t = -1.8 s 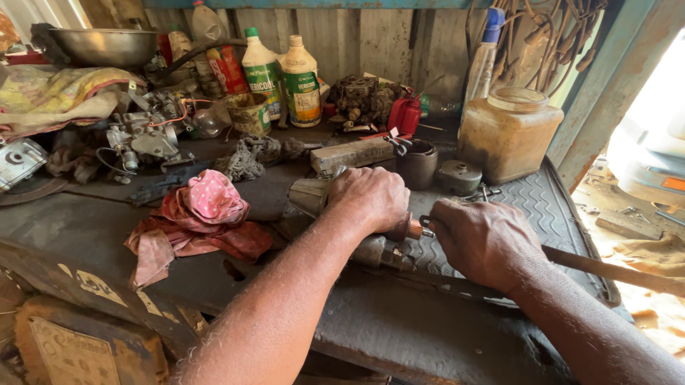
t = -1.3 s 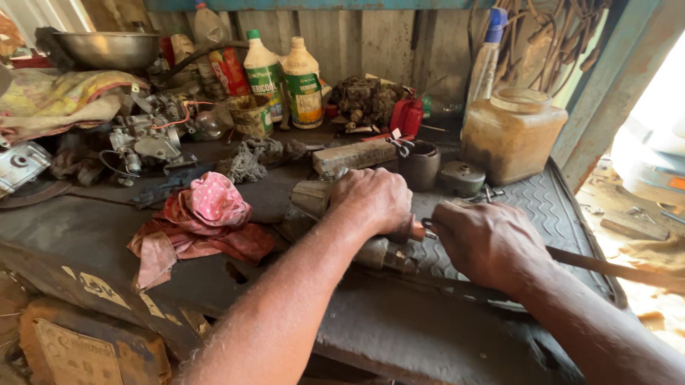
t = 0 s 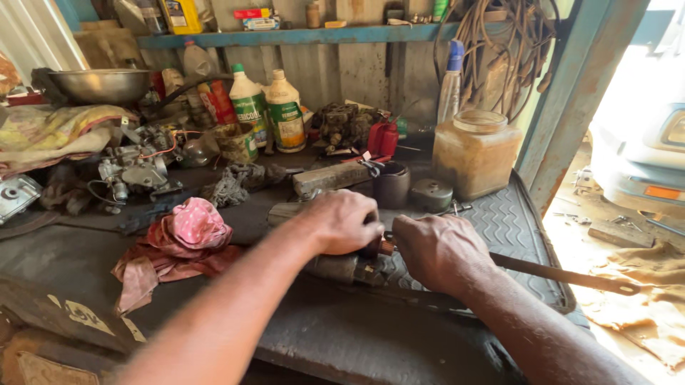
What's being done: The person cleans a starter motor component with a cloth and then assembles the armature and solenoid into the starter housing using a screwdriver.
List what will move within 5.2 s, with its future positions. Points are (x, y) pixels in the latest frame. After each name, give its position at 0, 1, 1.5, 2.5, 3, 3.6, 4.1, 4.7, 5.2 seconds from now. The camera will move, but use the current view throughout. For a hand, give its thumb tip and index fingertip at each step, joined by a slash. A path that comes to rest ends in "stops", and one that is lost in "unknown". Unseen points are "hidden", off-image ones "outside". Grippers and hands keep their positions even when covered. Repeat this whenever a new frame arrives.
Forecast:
rusty hacksaw blade: (516, 265) (515, 264) (521, 260) (515, 264) (503, 260) (527, 268) (505, 261) (507, 260) (513, 263)
left hand: (380, 228)/(371, 221) (373, 248)/(365, 226) (368, 252)/(367, 221) (361, 251)/(368, 224) (362, 255)/(368, 229) (360, 253)/(366, 224) (362, 259)/(370, 227) stops

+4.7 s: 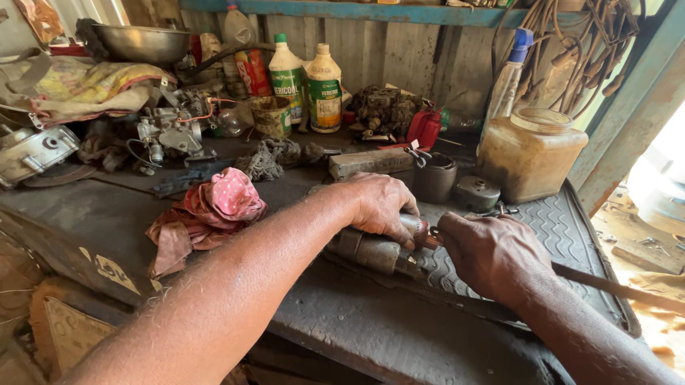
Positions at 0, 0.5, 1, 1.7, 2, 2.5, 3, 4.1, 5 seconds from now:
rusty hacksaw blade: (573, 275) (579, 279) (564, 275) (588, 286) (573, 280) (566, 276) (588, 279) (567, 278) (578, 275)
right hand: (446, 238)/(450, 234) (452, 237)/(458, 231) (442, 238)/(447, 233) (463, 239)/(466, 235) (452, 239)/(454, 231) (443, 239)/(449, 236) (463, 248)/(466, 240) (447, 240)/(451, 236) (454, 240)/(459, 239)

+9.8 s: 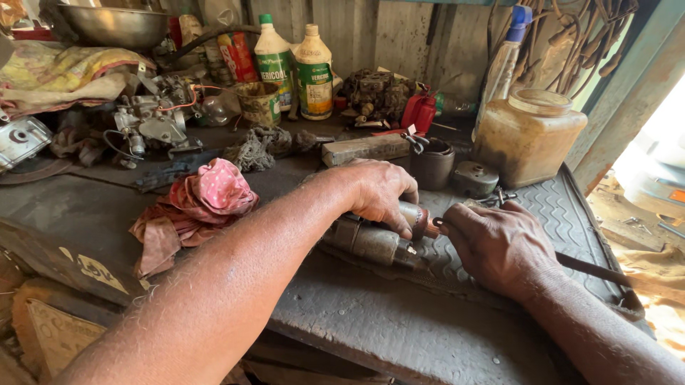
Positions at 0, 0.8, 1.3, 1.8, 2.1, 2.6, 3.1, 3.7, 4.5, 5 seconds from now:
rusty hacksaw blade: (575, 263) (571, 262) (588, 268) (576, 267) (575, 267) (576, 266) (574, 258) (578, 268) (573, 262) (574, 264)

